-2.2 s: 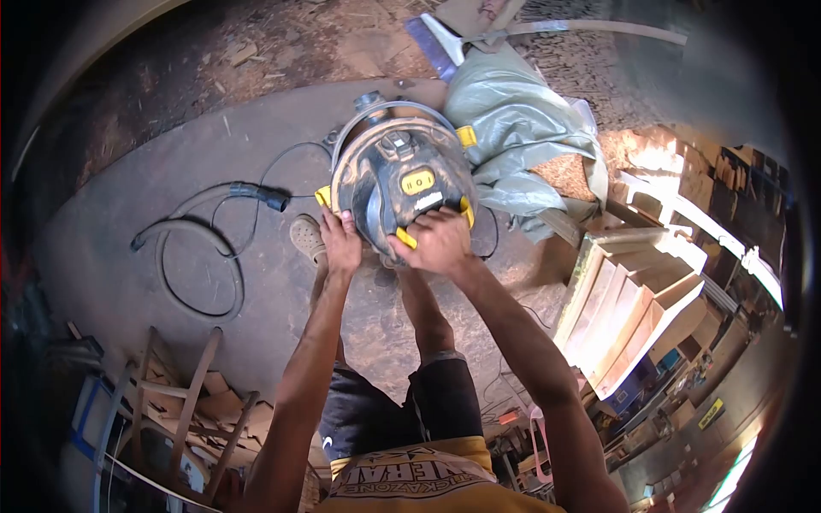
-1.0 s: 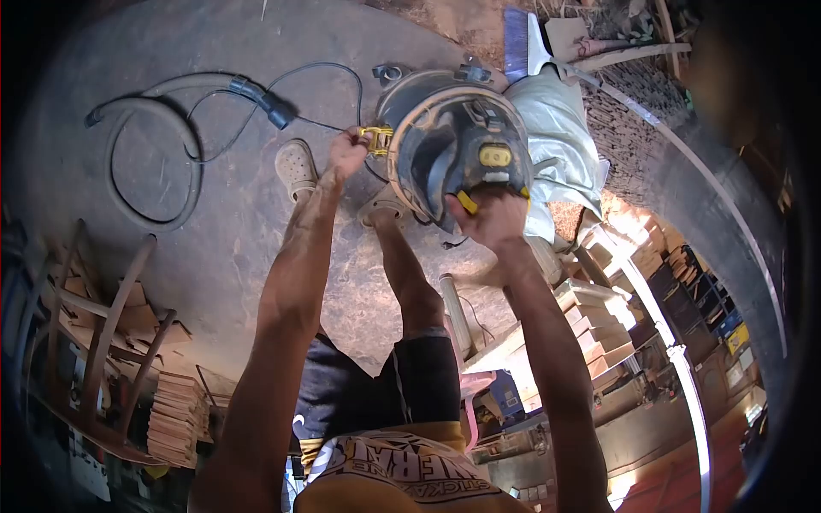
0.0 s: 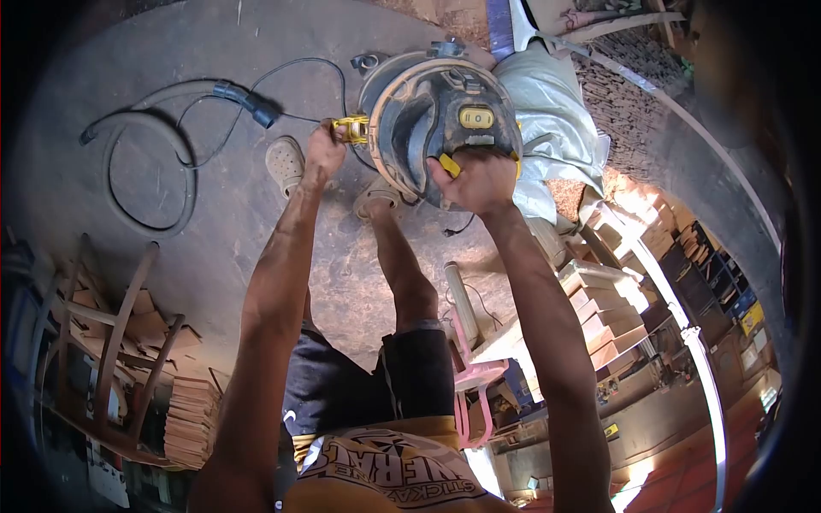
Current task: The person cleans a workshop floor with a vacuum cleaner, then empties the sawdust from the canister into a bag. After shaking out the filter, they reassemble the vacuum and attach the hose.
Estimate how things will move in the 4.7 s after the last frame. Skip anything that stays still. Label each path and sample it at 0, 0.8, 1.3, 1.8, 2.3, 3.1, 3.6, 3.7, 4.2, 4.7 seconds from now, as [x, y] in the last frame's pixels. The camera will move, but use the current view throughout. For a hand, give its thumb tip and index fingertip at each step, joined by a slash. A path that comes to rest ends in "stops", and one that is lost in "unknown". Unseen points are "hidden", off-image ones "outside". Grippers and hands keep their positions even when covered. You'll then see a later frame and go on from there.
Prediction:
vacuum motor lid with yellow handle and filter: [449, 132] [474, 255] [437, 323] [406, 301] [407, 300] [419, 305] stops
grey vacuum canister with yellow latches: [394, 74] [394, 74] [394, 74] [394, 72] [400, 64] [455, 190] [449, 238] [457, 243] [522, 234] [497, 137]
pale green woven sack of sawdust: [552, 126] [552, 126] [552, 126] [552, 126] [552, 126] [552, 126] [548, 154] [553, 159] [594, 174] [632, 184]
left hand: [341, 125]/[337, 125] [460, 257]/[431, 256] [454, 356]/[450, 342] [381, 217]/[399, 193] [406, 182]/[410, 179] [573, 356]/[577, 350] [559, 152]/[548, 140] [580, 127]/[568, 124] [634, 118]/[622, 107] [670, 155]/[658, 143]
right hand: [430, 165]/[453, 169] [442, 339]/[453, 336] [385, 368]/[391, 365] [401, 316]/[400, 315] [412, 313]/[414, 313] [550, 368]/[540, 376] [545, 344]/[533, 368] [558, 351]/[546, 374] [638, 344]/[624, 368] [644, 198]/[628, 199]

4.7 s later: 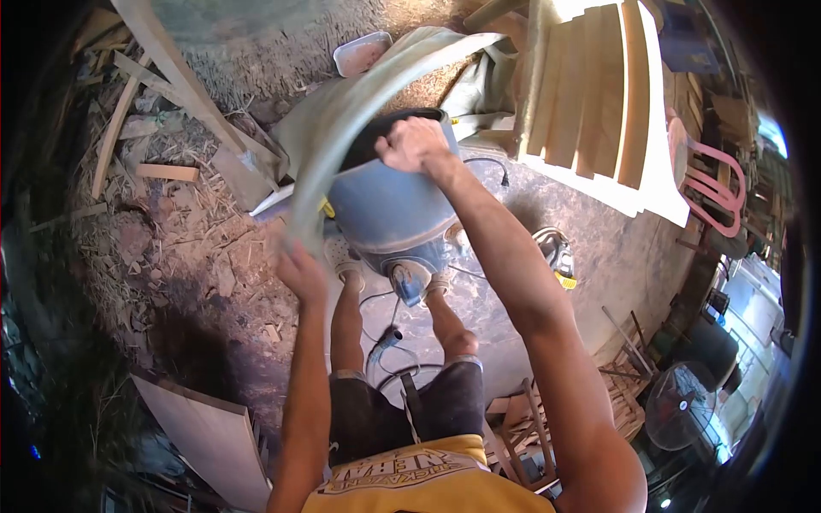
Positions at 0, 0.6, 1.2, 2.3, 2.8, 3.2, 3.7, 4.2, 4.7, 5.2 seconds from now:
grey vacuum canister with yellow latches: [391, 205] [415, 178] [406, 185] [411, 170] [400, 173] [377, 145] [363, 123] [366, 144] [409, 324] [488, 344]
pale green woven sack of sawdust: [372, 103] [390, 100] [436, 80] [366, 58] [344, 76] [304, 111] [344, 197] [337, 219] [378, 182] [378, 182]
left hand: [299, 242]/[299, 233] [406, 193]/[380, 166] [312, 201]/[305, 205] [305, 157]/[300, 178] [300, 132]/[288, 154] [286, 158]/[275, 167] [278, 186]/[272, 191] [276, 246]/[282, 242] [252, 343]/[283, 312] [419, 356]/[422, 350]
right hand: [376, 143]/[392, 144] [481, 190]/[491, 190] [432, 231]/[438, 236] [453, 158]/[469, 110] [395, 118]/[420, 95] [362, 23]/[389, 19] [352, 25]/[369, 18] [360, 21]/[368, 11] [553, 481]/[572, 462] [526, 371]/[529, 356]

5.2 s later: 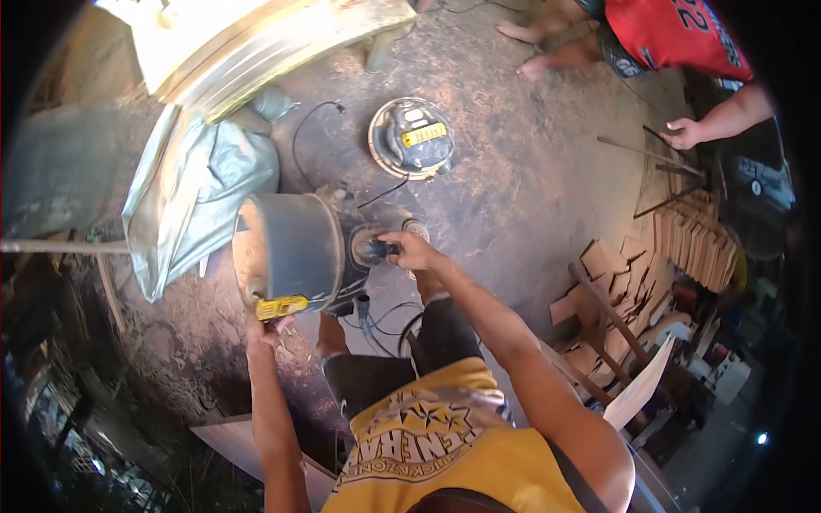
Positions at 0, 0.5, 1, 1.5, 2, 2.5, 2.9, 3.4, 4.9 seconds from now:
vacuum motor lid with yellow handle and filter: [412, 139] [406, 142] [487, 216] [520, 247] [446, 208] [410, 198] [397, 193] stops
grey vacuum canister with yellow latches: [305, 253] [321, 241] [356, 174] [418, 176] [348, 194] stops
left hand: [259, 297]/[272, 292] [300, 294]/[295, 285] [314, 217]/[310, 201] [372, 196]/[369, 184] [349, 254]/[336, 249] [369, 245]/[349, 232] [411, 253]/[403, 249] [404, 251]/[394, 253] [367, 228]/[363, 224]
right hand: [391, 254]/[380, 236] [421, 153]/[418, 132] [512, 227]/[512, 215] [559, 271]/[565, 270] [474, 228]/[478, 220] [419, 207]/[420, 196] [408, 201]/[399, 197] [412, 203]/[406, 203] [424, 199]/[410, 198]

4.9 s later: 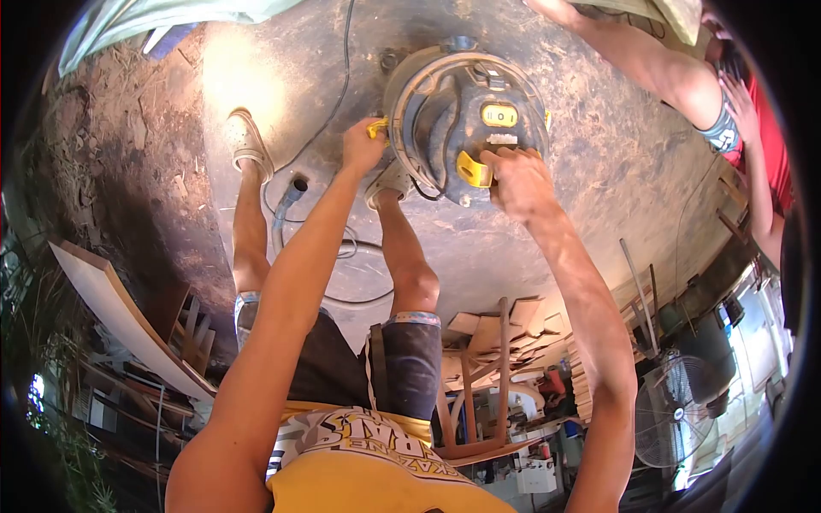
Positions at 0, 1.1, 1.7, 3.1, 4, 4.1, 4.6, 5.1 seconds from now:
vacuum motor lid with yellow handle and filter: [470, 128] [470, 130] [469, 134] [458, 147] [447, 145] [450, 144] [457, 147] [458, 147]
left hand: [381, 130]/[379, 121] [386, 133]/[385, 125] [384, 129]/[388, 121] [382, 123]/[383, 117] [393, 163]/[389, 161] [393, 165]/[390, 162] [386, 165]/[383, 164] [343, 85]/[365, 98]
right hand: [503, 186]/[488, 167] [501, 181]/[482, 160] [504, 195]/[485, 173] [491, 203]/[480, 187] [427, 188]/[466, 178] [428, 185]/[466, 178] [426, 170]/[457, 178] [444, 159]/[460, 179]

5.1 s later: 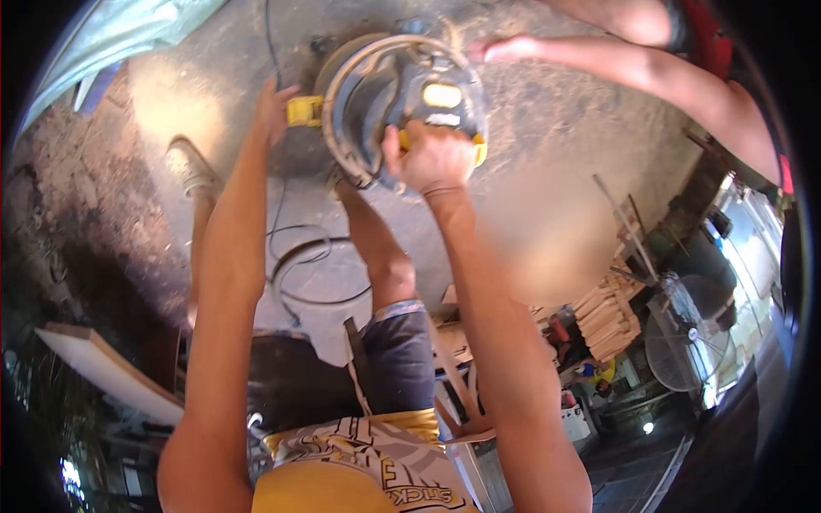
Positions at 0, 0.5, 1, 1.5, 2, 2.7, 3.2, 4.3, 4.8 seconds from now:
vacuum motor lid with yellow handle and filter: [404, 113] [409, 106] [426, 99] [421, 109] [400, 82] [405, 97] [382, 197] [376, 192] [369, 187]
grey vacuum canister with yellow latches: [346, 59] [346, 59] [346, 59] [354, 57] [363, 75] [357, 74] [329, 137] [320, 133] [320, 133]
grey flexible vacuum hose: [301, 254] [301, 254] [301, 254] [301, 254] [283, 264] [327, 275] [324, 307] [313, 285] [322, 286]
left hand: [272, 83]/[299, 91] [313, 92]/[319, 103] [302, 94]/[305, 103] [232, 151]/[226, 151] [240, 235]/[226, 218] [292, 293]/[271, 283] [321, 277]/[295, 267] [353, 220]/[329, 212] [357, 219]/[335, 213]
right hand: [391, 130]/[414, 146] [402, 128]/[416, 147] [404, 126]/[418, 145] [403, 128]/[417, 144] [396, 59]/[435, 55] [379, 84]/[431, 46] [439, 225]/[430, 208] [405, 187]/[387, 160] [406, 188]/[387, 157]

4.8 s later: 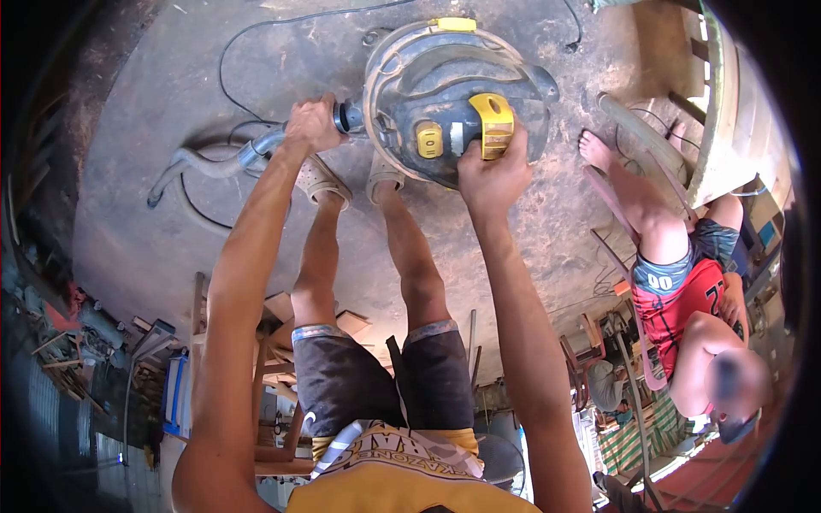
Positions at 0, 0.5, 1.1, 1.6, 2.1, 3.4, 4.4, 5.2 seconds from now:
vacuum motor lid with yellow handle and filter: [455, 106] [453, 104] [464, 100] [462, 98] [462, 118] [418, 109] [404, 120] [470, 118]
grey vacuum canister with yellow latches: [391, 54] [391, 54] [391, 54] [391, 54] [391, 54] [385, 75] [389, 58] [389, 58]
grey flexible vacuum hose: [216, 167] [206, 168] [212, 142] [204, 137] [85, 227] [135, 159] [179, 252] [210, 205]
left hand: [340, 134]/[330, 109] [339, 132]/[332, 107] [337, 125]/[334, 100] [312, 141]/[321, 116] unknown
right hand: [477, 144]/[514, 108] [474, 145]/[509, 108] [476, 146]/[509, 110] [478, 143]/[510, 110] [485, 148]/[515, 130] [450, 124]/[493, 91] [198, 207]/[210, 194] [501, 120]/[543, 118]

